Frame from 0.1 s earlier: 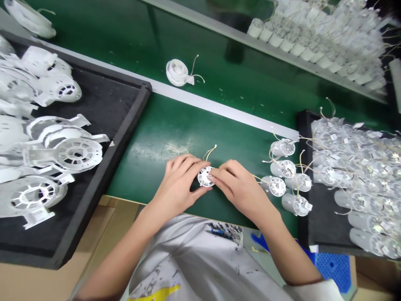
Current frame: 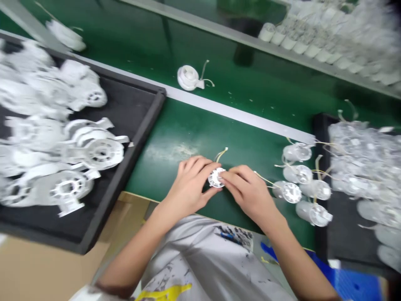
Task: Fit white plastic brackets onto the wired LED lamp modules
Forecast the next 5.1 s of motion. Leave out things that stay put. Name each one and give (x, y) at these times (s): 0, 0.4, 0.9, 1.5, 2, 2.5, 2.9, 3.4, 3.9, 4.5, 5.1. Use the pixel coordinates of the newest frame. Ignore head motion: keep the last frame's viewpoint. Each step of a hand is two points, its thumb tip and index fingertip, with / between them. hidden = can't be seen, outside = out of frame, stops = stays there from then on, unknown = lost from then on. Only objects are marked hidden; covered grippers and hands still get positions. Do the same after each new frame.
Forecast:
round wired LED module: (217, 177) (202, 182) (201, 189) (214, 180) (215, 178) (213, 176) (212, 175) (188, 114) (212, 85) stops
white slotted plastic bracket: hidden hidden (157, 207) (238, 169) (215, 173) (214, 173) (213, 172) (183, 107) (209, 89) stops
white slotted plastic bracket: hidden hidden (148, 211) (170, 161) (170, 161) (170, 161) (170, 161) (170, 161) (306, 209) (263, 187) (257, 184)
round wired LED module: (288, 191) (288, 191) (288, 191) (288, 191) (288, 191) (288, 191) (288, 191) (288, 191) (288, 191) (233, 180) (228, 180)
left hand: (222, 185)/(223, 166) (95, 209)/(86, 186) (134, 234)/(144, 211) (211, 186)/(217, 175) (211, 185)/(203, 154) (212, 184)/(204, 150) (212, 183)/(207, 151) (188, 106)/(176, 96) (285, 175)/(293, 163) (247, 191)/(254, 177) (239, 193)/(250, 169)
right hand: (227, 181)/(219, 176) (219, 188)/(213, 175) (142, 255)/(148, 188) (231, 179)/(237, 157) (209, 190)/(211, 166) (209, 189)/(208, 167) (204, 185)/(209, 167) (172, 182)/(180, 149) (316, 228)/(343, 212) (270, 200)/(281, 179) (261, 192)/(270, 173)

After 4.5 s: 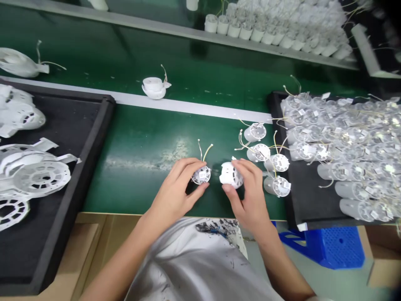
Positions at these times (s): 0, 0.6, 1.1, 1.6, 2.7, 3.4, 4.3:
white slotted plastic bracket: (231, 174) (228, 170) (199, 171) (183, 110) (40, 64) stops
round wired LED module: (201, 174) (200, 174) (199, 172) (183, 111) (39, 60) stops
round wired LED module: (259, 153) (259, 153) (259, 153) (259, 153) (197, 180) (202, 181) (199, 175)
left hand: (206, 182)/(209, 167) (202, 186)/(205, 160) (196, 182)/(194, 149) (195, 120)/(185, 102) (195, 190)/(202, 173) (204, 190)/(206, 170) (40, 207)/(32, 203)
right hand: (227, 186)/(230, 163) (220, 180)/(225, 159) (192, 185)/(197, 164) (249, 161)/(258, 138) (209, 174)/(202, 171) (203, 188)/(200, 180) (183, 209)/(168, 201)

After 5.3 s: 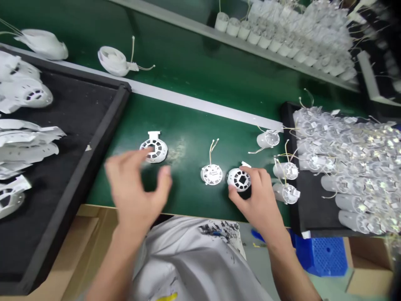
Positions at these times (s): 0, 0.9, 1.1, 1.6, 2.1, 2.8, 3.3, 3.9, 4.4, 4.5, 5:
round wired LED module: (212, 174) (215, 177) (206, 186) (171, 141) (96, 45) stops
white slotted plastic bracket: (239, 178) (220, 179) (213, 194) (211, 68) (96, 49) stops
white slotted plastic bracket: (154, 150) (154, 150) (154, 150) (219, 164) (264, 170) (256, 169) stops
round wired LED module: (268, 139) (268, 139) (268, 139) (268, 139) (228, 163) (217, 172) (220, 178) (220, 182) (219, 182) (218, 180) (213, 179)
left hand: (172, 170)/(156, 144) (209, 190)/(211, 155) (201, 178)/(200, 162) (209, 82)/(200, 64) (231, 165)/(249, 141) (201, 171)/(205, 172) (204, 174)/(207, 176) (204, 172)/(205, 175) (201, 170)/(203, 174) (201, 167)/(202, 172) (214, 190)/(217, 170)
right hand: (234, 185)/(240, 169) (210, 189)/(206, 166) (198, 188)/(197, 162) (215, 175)/(209, 169) (246, 182)/(256, 162) (217, 182)/(213, 159) (219, 189)/(214, 177) (221, 193)/(212, 177) (222, 194)/(216, 182) (220, 192)/(215, 178) (221, 184)/(215, 176)

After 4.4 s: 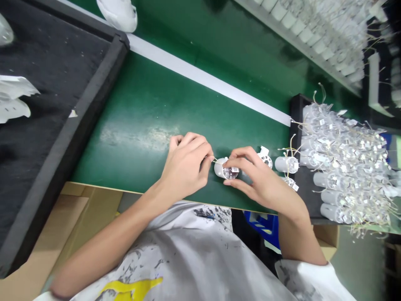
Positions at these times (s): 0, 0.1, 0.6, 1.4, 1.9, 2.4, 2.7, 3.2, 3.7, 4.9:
white slotted plastic bracket: (264, 158) (264, 158) (264, 158) (251, 157) (224, 164) (243, 84) (251, 48) (182, 57) stops
round wired LED module: (227, 169) (227, 167) (220, 167) (221, 166) (221, 165) (237, 85) (245, 45) (183, 53) stops
round wired LED module: (290, 183) (290, 183) (290, 183) (290, 183) (290, 183) (290, 183) (260, 177) (242, 169) (230, 172) hidden
left hand: (208, 154)/(210, 159) (208, 152)/(209, 157) (220, 177)/(226, 156) (216, 173)/(227, 137) (212, 176)/(223, 138) (256, 96)/(243, 75) (247, 85)/(250, 56) (235, 161)/(236, 165) (230, 184)/(236, 167) (243, 233)/(230, 184)
right hand: (230, 181)/(223, 168) (228, 179)/(223, 165) (229, 172)/(224, 162) (243, 164)/(251, 141) (214, 177)/(218, 158) (303, 194)/(317, 178) (276, 187)/(271, 173) (253, 178)/(247, 169) (233, 179)/(238, 173) (226, 222)/(233, 201)

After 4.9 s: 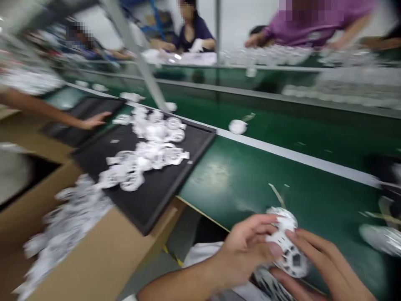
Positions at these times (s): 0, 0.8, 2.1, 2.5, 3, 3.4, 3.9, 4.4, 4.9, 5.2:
round wired LED module: hidden (294, 216) (290, 133) (250, 128) stops
white slotted plastic bracket: (288, 249) (284, 217) (265, 133) (243, 129) stops
round wired LED module: (382, 240) (382, 240) (325, 232) (298, 226) (278, 221) (274, 222) (273, 210) (282, 205) (283, 208) (278, 207)
white slotted plastic bracket: hidden hidden hidden hidden hidden hidden hidden (219, 193) (267, 210) (264, 210)
left hand: (291, 259)/(282, 225) (273, 223)/(287, 189) (293, 155)/(287, 133) (303, 234)/(304, 215) (273, 230)/(289, 202) (273, 228)/(290, 210) (266, 208)/(268, 190) (230, 197)/(224, 173) (268, 217)/(279, 183) (270, 218)/(276, 181)
right hand: (281, 267)/(285, 240) (279, 226)/(288, 206) (348, 242)/(343, 231) (309, 230)/(305, 221) (298, 219)/(287, 205) (289, 212)/(285, 216) (281, 210)/(276, 207) (275, 245)/(284, 219) (278, 218)/(285, 199) (273, 216)/(278, 196)

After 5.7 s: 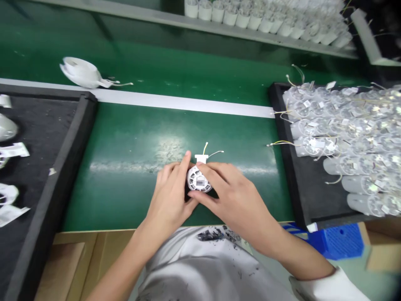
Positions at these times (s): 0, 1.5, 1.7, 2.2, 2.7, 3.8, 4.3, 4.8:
round wired LED module: (200, 179) hidden (182, 83) (182, 83) (182, 83) (182, 83) hidden hidden
white slotted plastic bracket: (200, 177) hidden (182, 86) (182, 86) (182, 86) (182, 86) hidden hidden
handful of wired LED modules: hidden hidden hidden hidden hidden (338, 182) (285, 141) (193, 138)
handful of wired LED modules: hidden hidden hidden (351, 176) (351, 164) outside outside (259, 170)
right hand: (193, 193)/(195, 167) (363, 185)/(387, 180) (363, 182)/(378, 178) (343, 172)/(359, 160) (345, 169)/(362, 158) outside unknown

